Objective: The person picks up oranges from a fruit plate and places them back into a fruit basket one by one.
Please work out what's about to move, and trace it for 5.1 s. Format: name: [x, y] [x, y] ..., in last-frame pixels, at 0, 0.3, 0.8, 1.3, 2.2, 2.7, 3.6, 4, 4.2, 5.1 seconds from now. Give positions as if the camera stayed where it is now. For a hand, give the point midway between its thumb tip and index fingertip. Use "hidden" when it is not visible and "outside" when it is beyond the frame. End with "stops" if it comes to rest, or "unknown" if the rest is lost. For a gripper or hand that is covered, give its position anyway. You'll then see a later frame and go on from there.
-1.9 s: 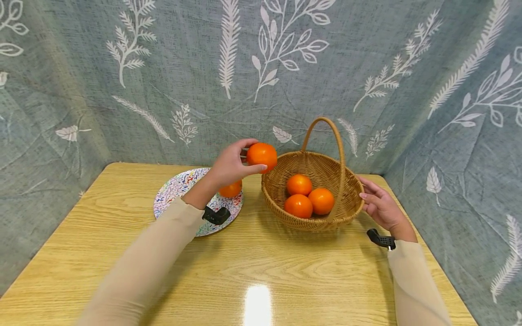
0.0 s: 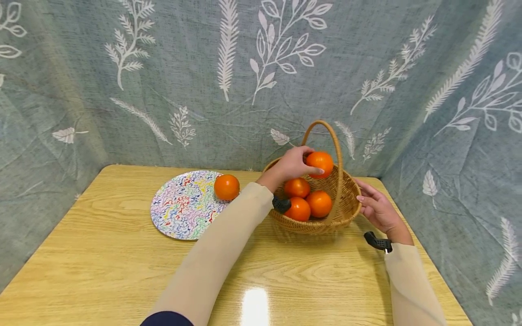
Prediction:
orange: [319, 165] [318, 168] [316, 173] [316, 176] [318, 182] stops
left hand: [308, 162] [307, 165] [306, 169] [305, 172] [294, 169] [278, 162] [243, 169] [230, 174] [224, 177] [215, 180]

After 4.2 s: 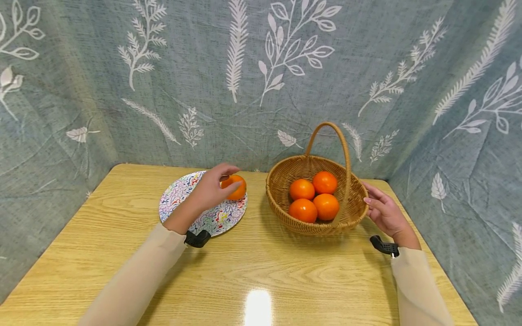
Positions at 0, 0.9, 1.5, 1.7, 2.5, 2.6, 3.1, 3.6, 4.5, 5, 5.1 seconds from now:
orange: [234, 187] [234, 187] [234, 187] [234, 188] [237, 183] [240, 182] [255, 173] [276, 174] [289, 184] [287, 190] [286, 190]
left hand: [232, 177] [222, 180] [224, 183] [225, 183] [229, 179] [231, 178] [246, 170] [267, 171] [282, 182] [281, 191] [280, 193]

